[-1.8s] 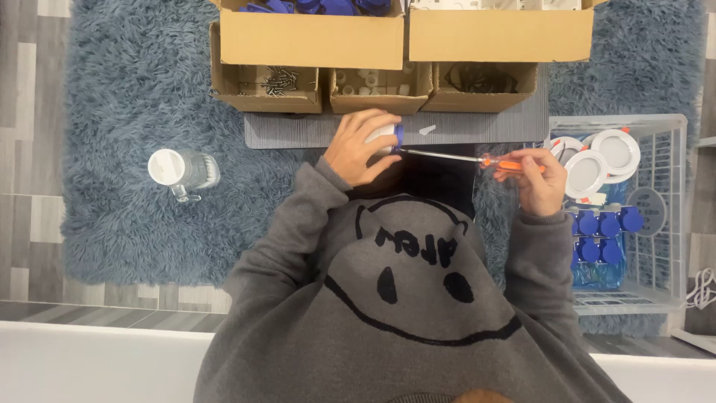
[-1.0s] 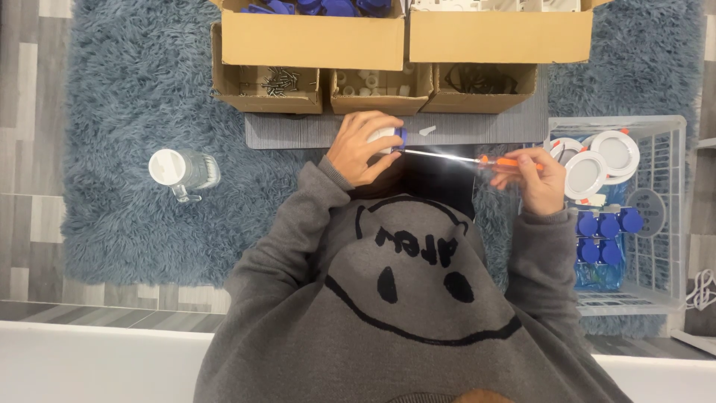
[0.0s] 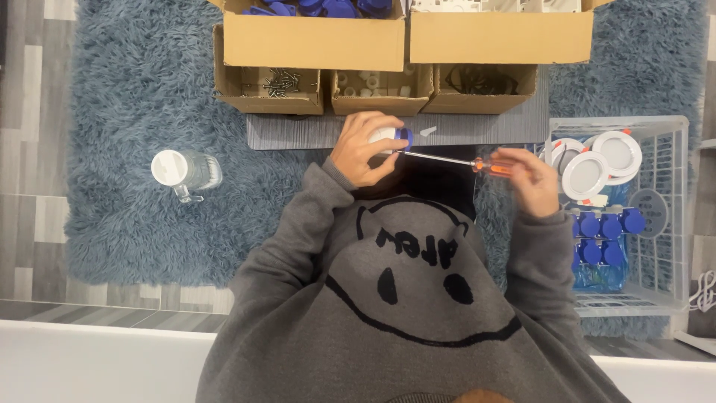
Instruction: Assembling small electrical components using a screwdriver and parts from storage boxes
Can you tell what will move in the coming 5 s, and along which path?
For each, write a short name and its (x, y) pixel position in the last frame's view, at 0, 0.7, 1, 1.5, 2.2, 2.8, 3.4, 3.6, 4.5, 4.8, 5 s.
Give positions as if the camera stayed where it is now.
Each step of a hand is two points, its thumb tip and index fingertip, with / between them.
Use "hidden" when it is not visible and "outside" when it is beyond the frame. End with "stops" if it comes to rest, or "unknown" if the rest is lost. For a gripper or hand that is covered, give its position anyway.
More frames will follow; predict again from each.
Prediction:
right hand: (507, 167)/(496, 154) (517, 157)/(496, 158) (504, 166)/(501, 158) (508, 160)/(495, 159) (505, 160)/(499, 159) (512, 156)/(498, 155) (500, 171)/(495, 157) (500, 167)/(499, 155) (500, 173)/(503, 163) (502, 176)/(507, 166) (509, 176)/(514, 165)

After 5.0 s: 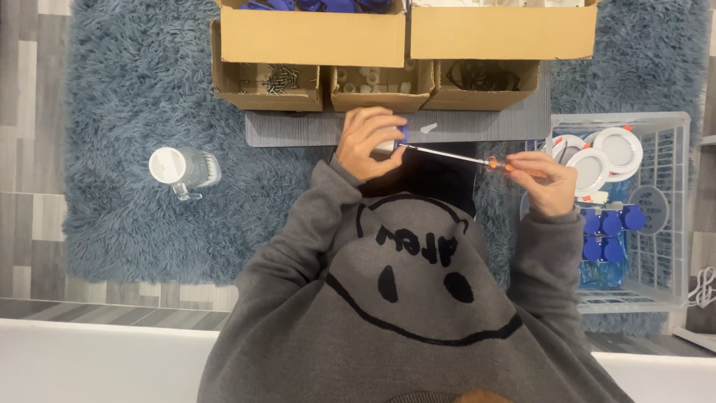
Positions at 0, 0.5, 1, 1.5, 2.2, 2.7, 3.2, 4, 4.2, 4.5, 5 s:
orange-handled screwdriver: (490, 163) (496, 161) (501, 159) (500, 153) (498, 152) (490, 156) (489, 157) (482, 156) (478, 155) (475, 162) (479, 153)
left hand: (404, 146)/(406, 137) (400, 138)/(403, 135) (304, 85)/(301, 85) (381, 138)/(372, 129) (398, 146)/(400, 118) (400, 149)/(404, 137) (405, 143)/(404, 137) (405, 145)/(410, 138) (404, 144)/(410, 137) (404, 145)/(410, 138) (398, 146)/(412, 137)
right hand: (510, 172)/(516, 161) (520, 170)/(522, 160) (528, 171)/(530, 160) (522, 177)/(528, 158) (542, 154)/(542, 150) (532, 155)/(532, 150) (531, 157)/(529, 152) (505, 159)/(506, 146) (499, 168)/(508, 154) (513, 148)/(495, 153) (498, 163)/(508, 145)

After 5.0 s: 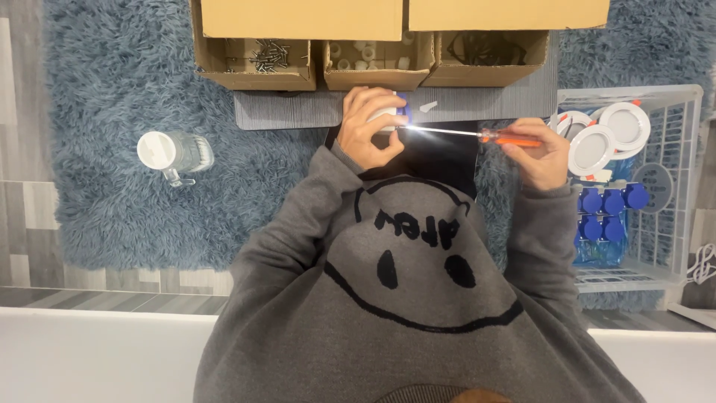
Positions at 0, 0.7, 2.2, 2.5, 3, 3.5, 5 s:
orange-handled screwdriver: (482, 135) (481, 137) (484, 153) (439, 166) (426, 170) (420, 176) (416, 177)
blue socket cover with black insert: (404, 111) (403, 112) (407, 110) (407, 110) (407, 110) (405, 108) (398, 133)
left hand: (397, 130)/(411, 120) (398, 129)/(406, 123) (381, 109)/(382, 108) (317, 79)/(314, 80) (309, 69)/(300, 70) (403, 138)/(424, 102) (409, 151)/(417, 130)
right hand: (502, 145)/(512, 126) (499, 148)/(508, 127) (509, 157)/(507, 146) (458, 167)/(457, 156) (443, 174)/(441, 164) (427, 183)/(426, 166) (420, 185)/(420, 175)

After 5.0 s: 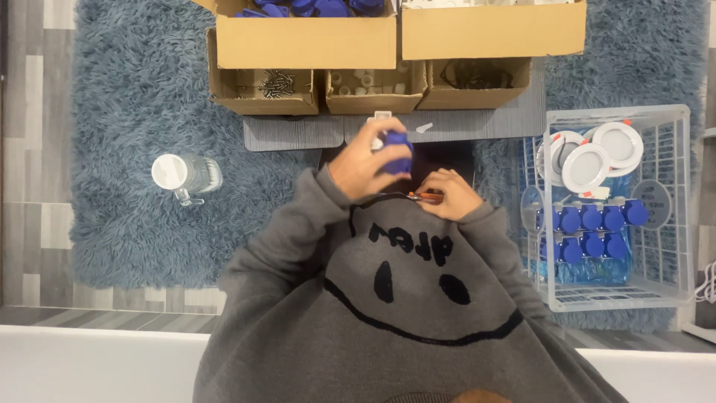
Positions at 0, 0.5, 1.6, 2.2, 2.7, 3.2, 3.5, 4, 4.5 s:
orange-handled screwdriver: (414, 196) (420, 198) (420, 198) (420, 198) (414, 196) (438, 194) (475, 180) (468, 181) (463, 185)
blue socket cover with black insert: (396, 154) (409, 185) (398, 163) (369, 158) (364, 151) (352, 138) (359, 148) (370, 159) (366, 164)
left hand: (405, 171)/(411, 150) (422, 208)/(422, 185) (417, 179)/(405, 162) (379, 174)/(367, 146) (333, 154)/(361, 131) (315, 134)/(342, 115) (360, 149)/(360, 128) (382, 168)/(383, 147) (385, 158)/(383, 159)
right hand: (419, 205)/(419, 194) (441, 175)/(439, 166) (475, 140)/(468, 141) (524, 90)/(520, 82) (416, 198)/(417, 190) (448, 200)/(443, 190) (479, 195)/(481, 177) (475, 188)/(479, 177) (470, 190)/(475, 179)

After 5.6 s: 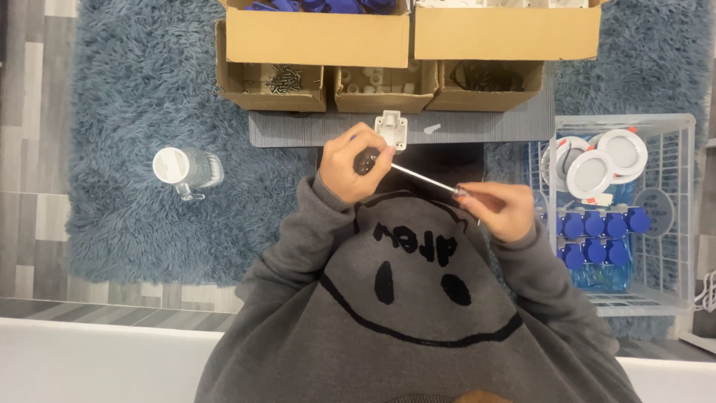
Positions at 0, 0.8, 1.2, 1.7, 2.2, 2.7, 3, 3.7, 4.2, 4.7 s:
blue socket cover with black insert: (367, 159) (360, 152) (364, 151) (371, 149) (374, 138) (366, 142) (362, 141) (361, 140) stops
left hand: (391, 146)/(385, 155) (384, 139)/(378, 145) (389, 142)/(379, 148) (404, 154)/(384, 144) (409, 140)/(386, 135) (398, 138)/(381, 141) (392, 134)/(377, 139) (389, 125)/(378, 135) stops
right hand: (456, 198)/(458, 185) (453, 199)/(456, 190) (457, 194)/(464, 181) (457, 193)/(464, 181) (464, 190)/(468, 174) (453, 189)/(457, 175) (451, 191)/(455, 172) (449, 190)/(456, 174) stops

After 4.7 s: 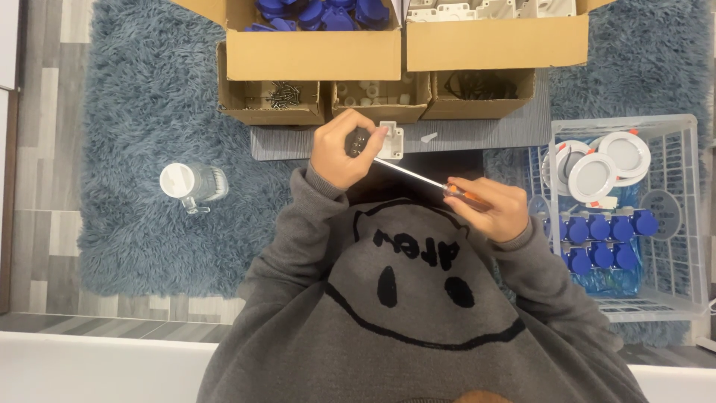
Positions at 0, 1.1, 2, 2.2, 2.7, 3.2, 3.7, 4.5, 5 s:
orange-handled screwdriver: (446, 188) (438, 195) (435, 199) (434, 201) (434, 199) (439, 192) (418, 185) hidden hidden
blue socket cover with black insert: (358, 142) (356, 147) (357, 150) (353, 154) (351, 156) (332, 151) (382, 164) (410, 178) (413, 183)
left hand: (384, 128)/(374, 136) (383, 130)/(371, 142) (386, 132)/(376, 145) (380, 135)/(373, 149) (375, 133)/(371, 150) (348, 135)/(348, 138) (406, 172)/(396, 148) (401, 165)/(425, 154) (403, 164)/(430, 156)
right hand: (448, 196)/(451, 182) (437, 206)/(437, 191) (437, 210)/(437, 195) (432, 212)/(433, 197) (435, 207)/(435, 189) (442, 202)/(440, 191) (426, 184)/(434, 181) (420, 187)/(447, 200) (401, 201)/(416, 166)

